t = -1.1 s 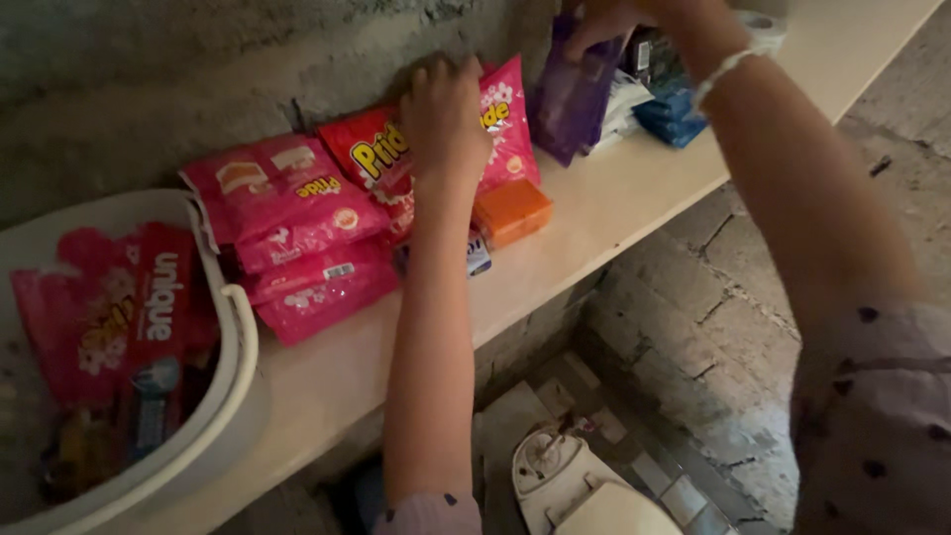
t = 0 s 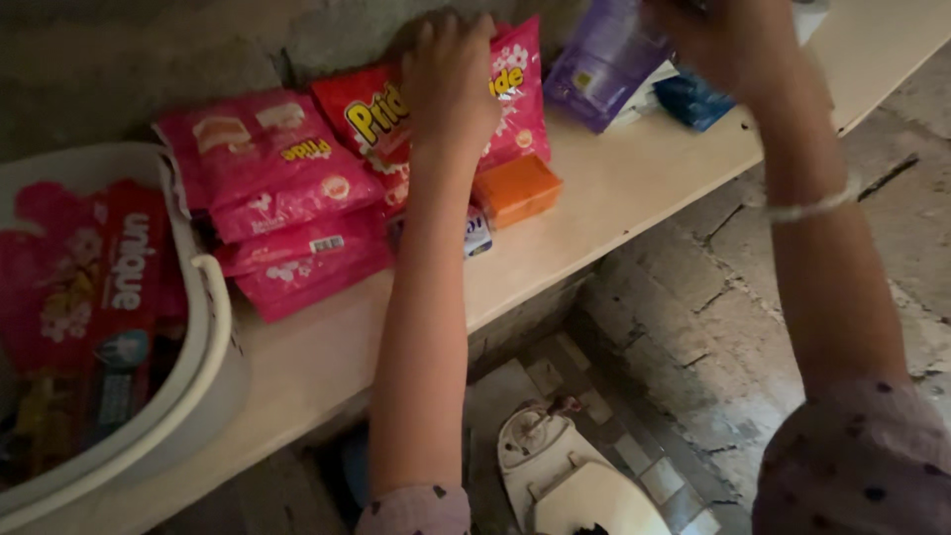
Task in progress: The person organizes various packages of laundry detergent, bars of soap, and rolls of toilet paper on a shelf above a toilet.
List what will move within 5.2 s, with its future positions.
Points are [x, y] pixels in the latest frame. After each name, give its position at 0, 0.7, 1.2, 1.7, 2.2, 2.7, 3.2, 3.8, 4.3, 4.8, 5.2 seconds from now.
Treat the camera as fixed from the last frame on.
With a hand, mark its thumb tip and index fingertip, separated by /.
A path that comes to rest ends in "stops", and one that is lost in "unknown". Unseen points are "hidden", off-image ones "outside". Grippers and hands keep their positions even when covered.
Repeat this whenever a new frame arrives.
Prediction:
purple sachet bundle: [606, 62] [594, 152] [568, 130] [582, 117] [590, 106] [590, 106] [590, 106] [571, 105] [560, 114] [558, 111] [549, 102]
white sachet bundle: [642, 101] [642, 101] [637, 58] [635, 41] [652, 37] [629, 44] [620, 52] [611, 56] [603, 58] [610, 72] [600, 66]
left hand: [473, 84]/[485, 30] [468, 90]/[473, 30] [468, 95]/[478, 32] [493, 88]/[490, 21] [496, 54]/[494, 9] [499, 59]/[497, 15] [617, 172]/[635, 154] [600, 168]/[601, 151] [596, 177]/[596, 168] [602, 175]/[597, 149] [603, 170]/[595, 139]
right hand: [649, 20]/[656, 19] [617, 181]/[590, 126] [567, 141]/[547, 90] [595, 124]/[592, 72] [555, 61]/[550, 8] [559, 76]/[566, 42] [635, 19]/outside [610, 88]/[608, 51] [600, 86]/[606, 52] [671, 78]/[670, 63] [660, 74]/[658, 66]

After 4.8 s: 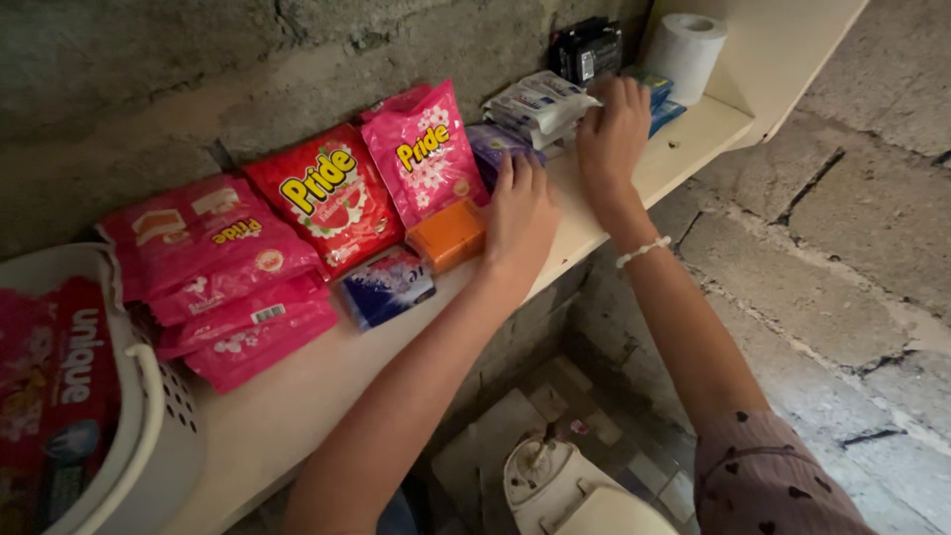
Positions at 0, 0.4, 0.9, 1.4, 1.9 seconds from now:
blue and white soap box: [386, 285] [386, 285] [406, 328] [429, 360] [413, 336]
left hand: [546, 203]/[540, 179] [547, 198]/[537, 170] [393, 298]/[399, 263] [402, 334]/[395, 306] [410, 324]/[406, 296]
right hand: [595, 108]/[591, 95] [585, 105]/[581, 99] [542, 176]/[526, 161] [434, 258]/[443, 216] [421, 259]/[440, 188]

